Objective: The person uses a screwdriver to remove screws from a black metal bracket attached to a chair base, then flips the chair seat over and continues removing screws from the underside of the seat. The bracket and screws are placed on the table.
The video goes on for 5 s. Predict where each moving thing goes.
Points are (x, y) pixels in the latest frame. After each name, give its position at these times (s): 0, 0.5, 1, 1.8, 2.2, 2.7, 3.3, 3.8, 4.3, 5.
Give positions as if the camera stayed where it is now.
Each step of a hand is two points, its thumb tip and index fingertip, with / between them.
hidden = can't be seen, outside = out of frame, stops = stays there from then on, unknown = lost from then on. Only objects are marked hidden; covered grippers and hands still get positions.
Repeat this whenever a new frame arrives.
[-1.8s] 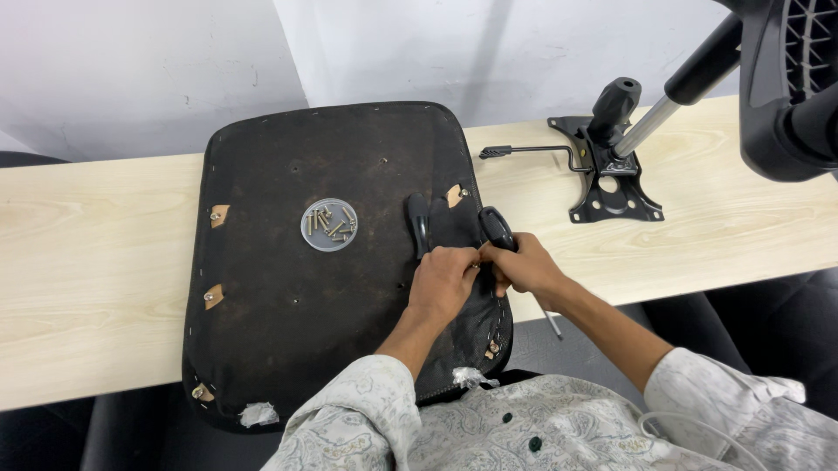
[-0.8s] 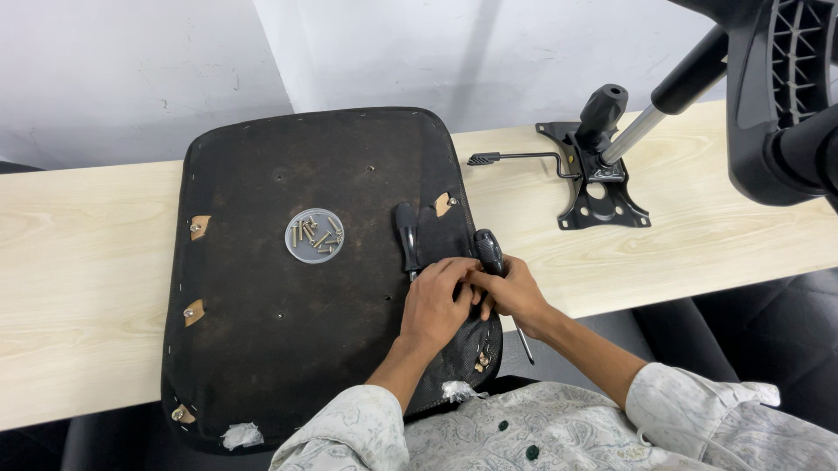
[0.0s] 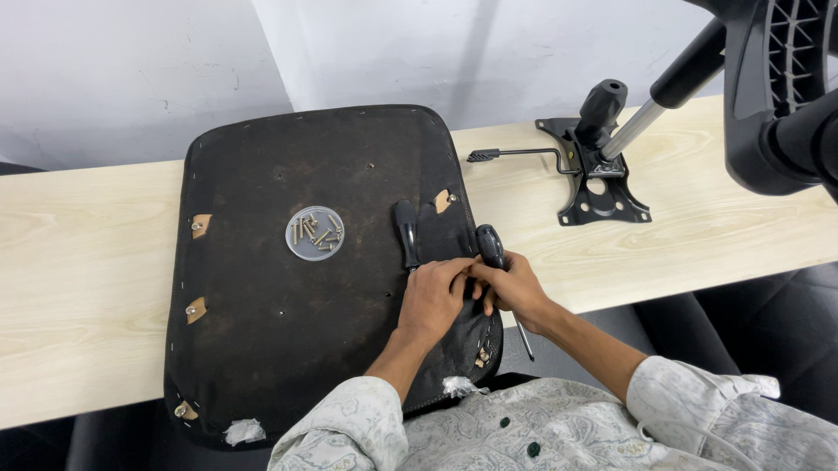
black-handled Phillips screwdriver: (501, 284) (499, 285) (501, 284) (499, 283) (499, 283) (473, 266) (396, 259) (393, 262) (492, 234) (491, 241)
brass-colored screw: hidden (463, 268) (465, 267) (466, 263) (460, 258) (420, 248) (348, 250) (338, 252) hidden hidden
left hand: (465, 270)/(473, 259) (466, 270)/(459, 266) (463, 270)/(464, 264) (462, 270)/(462, 262) (453, 252)/(447, 246) (411, 252)/(413, 244) (343, 264)/(342, 253) (342, 257)/(331, 241) (432, 237)/(433, 221) (461, 211)/(464, 206)
right hand: (472, 266)/(471, 272) (471, 266)/(466, 269) (469, 268)/(468, 272) (471, 265)/(468, 270) (470, 266)/(464, 264) (439, 247)/(436, 250) (371, 252)/(358, 244) (364, 248)/(357, 240) (479, 212)/(474, 199) (465, 213)/(464, 214)

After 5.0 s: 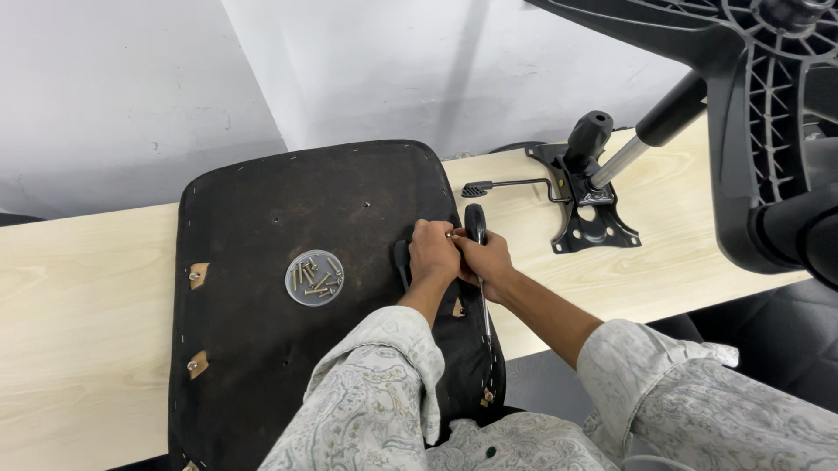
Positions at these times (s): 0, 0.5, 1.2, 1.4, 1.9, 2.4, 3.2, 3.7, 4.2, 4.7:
black-handled Phillips screwdriver: (481, 264) (480, 258) (481, 255) (478, 255) (478, 253) (484, 220) (487, 199) (473, 211) stops
right hand: (454, 238)/(454, 238) (454, 235)/(453, 237) (456, 236)/(457, 232) (454, 237)/(454, 234) (463, 232)/(460, 233) (466, 206)/(483, 198) (480, 192)/(499, 176) (462, 209)/(478, 189) (465, 204)/(480, 184) (458, 203)/(475, 184)

